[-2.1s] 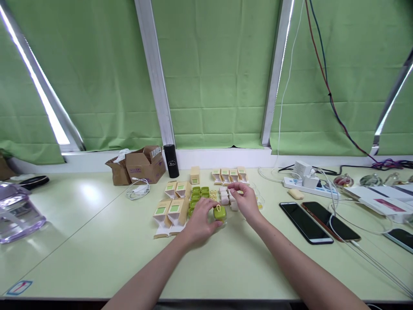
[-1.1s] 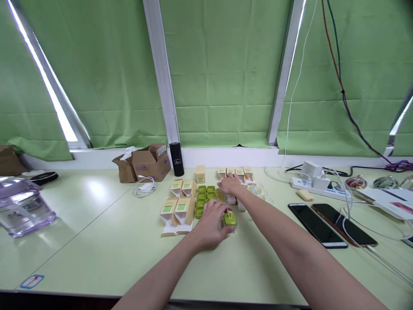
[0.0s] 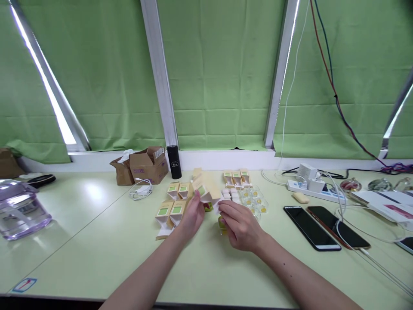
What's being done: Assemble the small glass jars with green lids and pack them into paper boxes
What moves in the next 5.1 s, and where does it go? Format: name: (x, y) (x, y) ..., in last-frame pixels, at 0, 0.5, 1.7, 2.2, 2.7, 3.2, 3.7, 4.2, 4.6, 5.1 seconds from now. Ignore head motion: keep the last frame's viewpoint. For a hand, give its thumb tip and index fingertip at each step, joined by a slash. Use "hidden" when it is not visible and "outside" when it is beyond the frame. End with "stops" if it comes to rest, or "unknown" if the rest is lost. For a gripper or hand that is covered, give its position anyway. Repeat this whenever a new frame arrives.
small tan paper box: (206, 189) (209, 189) (220, 209) (203, 188) (214, 199) (217, 204) (221, 200) stops
left hand: (199, 189)/(210, 188) (206, 196)/(209, 190) (211, 210)/(217, 209) (209, 201)/(198, 184) (209, 197)/(200, 185) (211, 199)/(204, 188) (217, 210)/(216, 194) (217, 207)/(215, 194) stops
right hand: (224, 219)/(216, 221) (233, 211)/(226, 214) (236, 206)/(230, 194) (233, 208)/(230, 194) (231, 208)/(223, 195) (230, 208)/(220, 198) (229, 204)/(224, 193) (226, 207)/(222, 194) stops

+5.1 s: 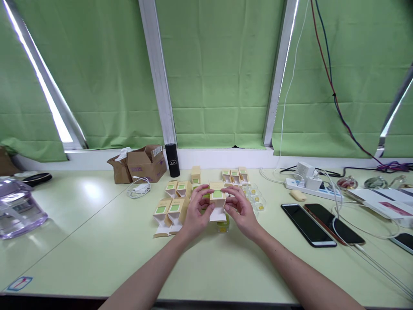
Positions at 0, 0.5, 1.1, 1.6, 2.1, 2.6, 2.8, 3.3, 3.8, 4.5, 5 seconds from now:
left hand: (216, 203)/(214, 193) (216, 204)/(215, 194) (216, 204)/(215, 194) (216, 205)/(216, 192) (223, 222)/(217, 187) (218, 210)/(215, 189) (215, 207)/(213, 189) (214, 205)/(211, 191) (214, 205)/(210, 192) (214, 204)/(211, 192) (217, 205)/(216, 190)

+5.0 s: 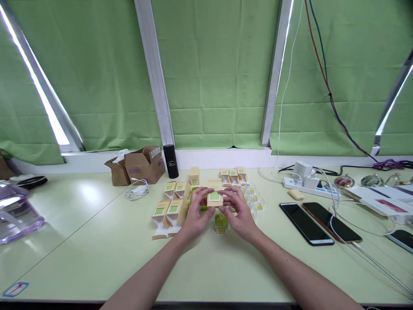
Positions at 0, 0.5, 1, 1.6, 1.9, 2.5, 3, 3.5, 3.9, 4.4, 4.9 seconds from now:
small glass jar with green lid: (221, 224) (221, 224) (221, 224) (221, 224) (221, 224) (221, 224) (221, 224) (221, 224) (224, 219) stops
small tan paper box: (215, 195) (215, 196) (215, 195) (215, 195) (215, 194) (220, 181) (205, 188) (200, 192) (208, 206) (212, 216) (210, 215)
left hand: (215, 206)/(214, 191) (215, 204)/(214, 192) (215, 204)/(214, 194) (215, 204)/(214, 195) (215, 207)/(214, 192) (214, 197)/(213, 182) (207, 195)/(205, 187) (202, 194)/(198, 189) (208, 210)/(206, 196) (210, 220)/(211, 203) (211, 214)/(217, 215)
right hand: (220, 205)/(218, 193) (221, 204)/(218, 194) (221, 204)/(218, 195) (221, 203)/(218, 196) (222, 203)/(219, 193) (219, 208)/(217, 191) (219, 220)/(206, 199) (221, 216)/(215, 209) (225, 219)/(224, 214) stops

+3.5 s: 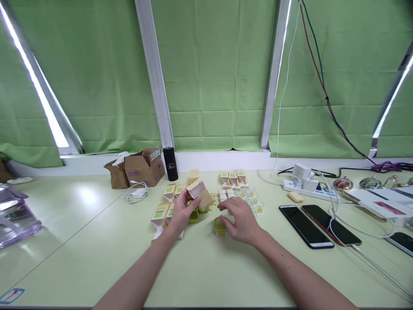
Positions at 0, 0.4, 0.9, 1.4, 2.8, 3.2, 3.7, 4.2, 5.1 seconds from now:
small glass jar with green lid: (220, 227) (224, 222) (225, 220) (225, 220) (227, 210) (228, 197) (219, 202) (220, 204) (217, 213)
small tan paper box: (200, 195) (208, 209) (211, 219) (210, 219) (213, 219) (214, 221) (214, 222) (213, 225) (215, 226)
left hand: (202, 197)/(198, 192) (207, 213)/(206, 199) (210, 223)/(211, 206) (211, 217)/(216, 218) (202, 218)/(208, 201) (205, 216)/(210, 199) (205, 216)/(211, 197) (203, 215)/(212, 197) (204, 221)/(212, 196)
right hand: (221, 219)/(215, 212) (224, 222)/(224, 217) (226, 221)/(227, 217) (226, 221)/(227, 216) (230, 217)/(227, 207) (231, 199)/(230, 188) (223, 207)/(220, 195) (224, 209)/(220, 197) (222, 219)/(219, 211)

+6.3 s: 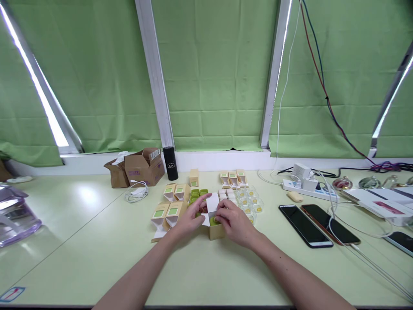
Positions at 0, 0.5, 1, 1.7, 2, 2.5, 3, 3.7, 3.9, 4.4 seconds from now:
left hand: (205, 221)/(212, 195) (204, 221)/(212, 195) (202, 219)/(212, 194) (205, 215)/(211, 193) (211, 212)/(211, 193) stops
right hand: (219, 217)/(217, 224) (223, 211)/(216, 214) (226, 210)/(221, 201) (227, 213)/(222, 202) (227, 213)/(222, 202) (227, 214)/(222, 202) (227, 214)/(221, 202) (221, 214)/(220, 203) stops

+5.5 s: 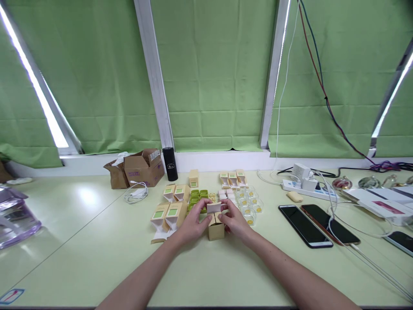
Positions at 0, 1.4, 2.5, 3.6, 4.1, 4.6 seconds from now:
left hand: (211, 216)/(213, 205) (201, 210)/(205, 213) (208, 219)/(207, 224) (209, 223)/(205, 228) (208, 218)/(208, 224) (200, 212)/(206, 215)
right hand: (217, 216)/(218, 205) (220, 215)/(219, 213) (222, 221)/(221, 223) (222, 223)/(222, 227) (223, 223)/(220, 223) (224, 224)/(217, 212)

